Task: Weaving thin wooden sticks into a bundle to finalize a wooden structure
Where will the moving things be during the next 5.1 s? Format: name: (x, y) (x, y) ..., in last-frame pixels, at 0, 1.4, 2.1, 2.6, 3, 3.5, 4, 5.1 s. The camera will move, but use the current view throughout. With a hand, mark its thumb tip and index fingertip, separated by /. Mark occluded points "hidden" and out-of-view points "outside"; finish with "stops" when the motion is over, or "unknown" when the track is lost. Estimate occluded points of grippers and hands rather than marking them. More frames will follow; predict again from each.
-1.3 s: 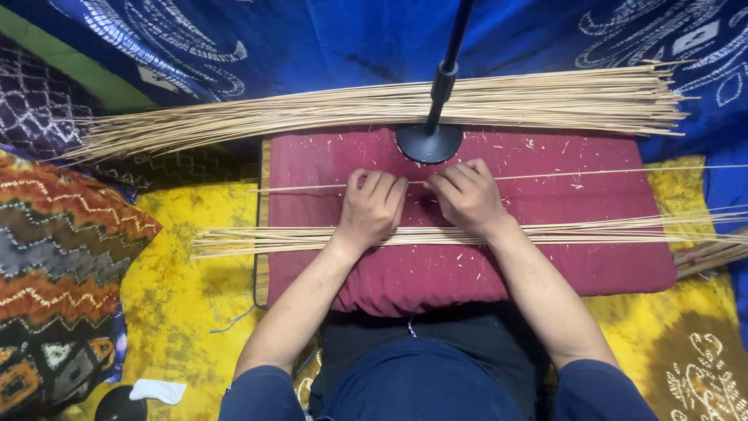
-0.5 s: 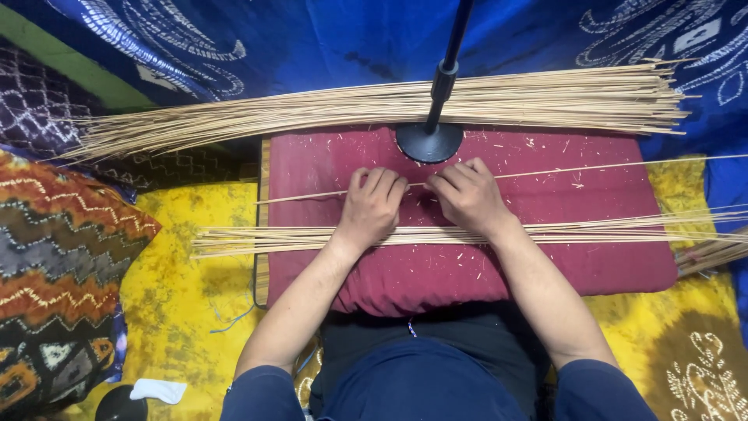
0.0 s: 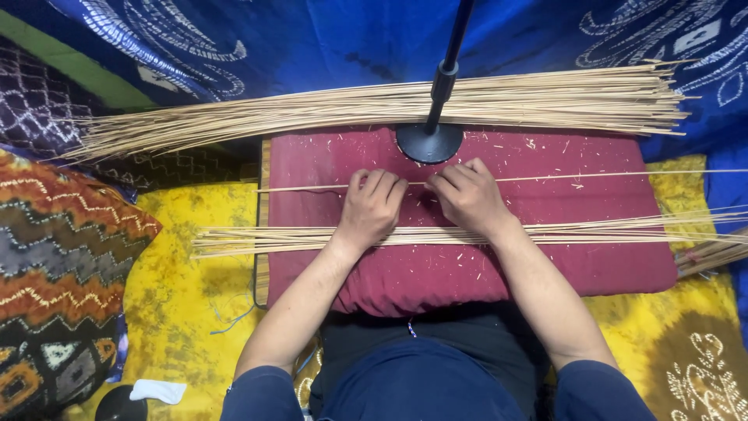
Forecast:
thin wooden stick: (503, 179) (503, 177) (495, 175) (482, 179) (481, 183) (484, 180) (482, 180) (490, 189)
left hand: (397, 188)/(404, 181) (403, 189)/(401, 185) (404, 195)/(404, 192) (404, 200)/(400, 199) stops
right hand: (432, 177)/(431, 180) (432, 179)/(429, 182) (426, 188)/(429, 188) (427, 198)/(427, 192) (429, 202)/(431, 198) (426, 196)/(426, 190) (423, 196)/(422, 189) (424, 195)/(432, 195)

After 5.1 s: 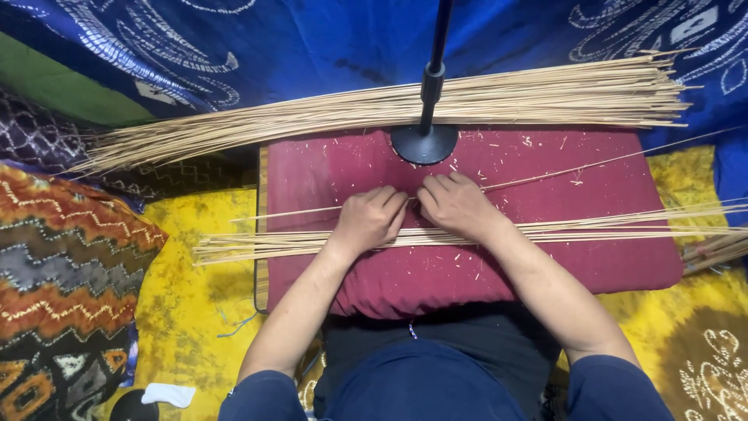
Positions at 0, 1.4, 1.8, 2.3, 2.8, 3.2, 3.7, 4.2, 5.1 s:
right hand: (422, 196)/(430, 195) (430, 193)/(418, 193) (428, 194)/(416, 190) (435, 196)/(409, 192) (436, 202)/(406, 196) (435, 204)/(406, 199) (430, 211)/(408, 203) (435, 199)/(409, 194) (425, 199)/(425, 195)

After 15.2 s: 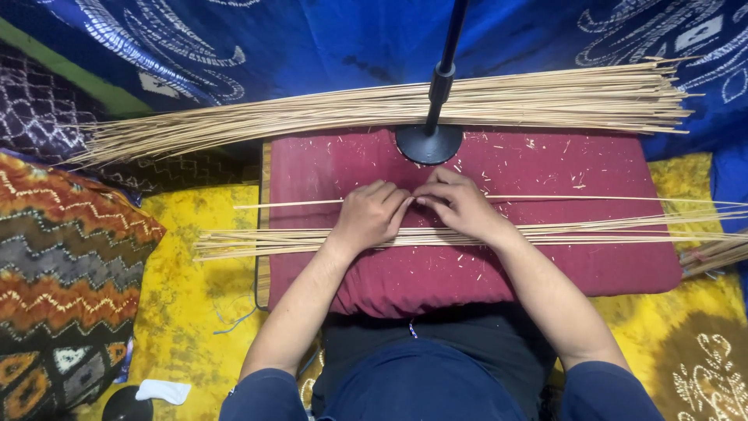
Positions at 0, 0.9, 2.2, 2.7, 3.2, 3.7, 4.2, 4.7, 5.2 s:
thin wooden stick: (498, 196) (500, 198) (498, 176) (498, 187) stops
right hand: (420, 202)/(416, 200) (428, 197)/(423, 198) (426, 185)/(428, 184) (432, 185)/(428, 190) (430, 188)/(425, 189) (434, 189)/(424, 189) (433, 193)/(422, 188) (434, 190)/(429, 192) (436, 191)/(433, 194)

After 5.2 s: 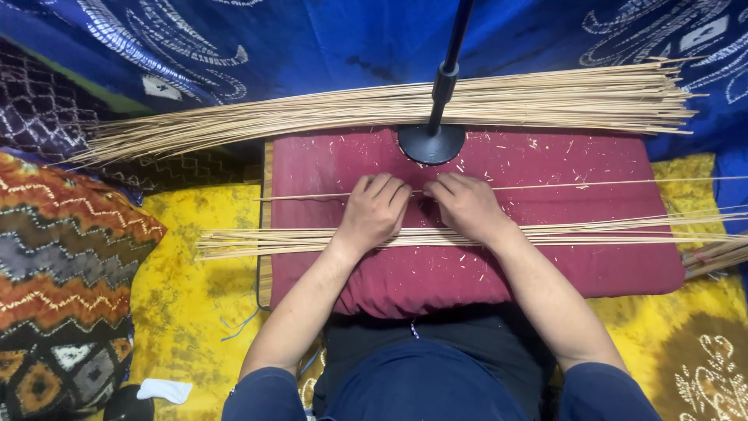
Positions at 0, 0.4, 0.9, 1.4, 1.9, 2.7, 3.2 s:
left hand: (404, 194)/(407, 188) (395, 209)/(408, 189) (398, 206)/(413, 191) (395, 201)/(412, 189) (395, 202)/(412, 189) (412, 204)/(406, 202) (413, 207)/(411, 203)

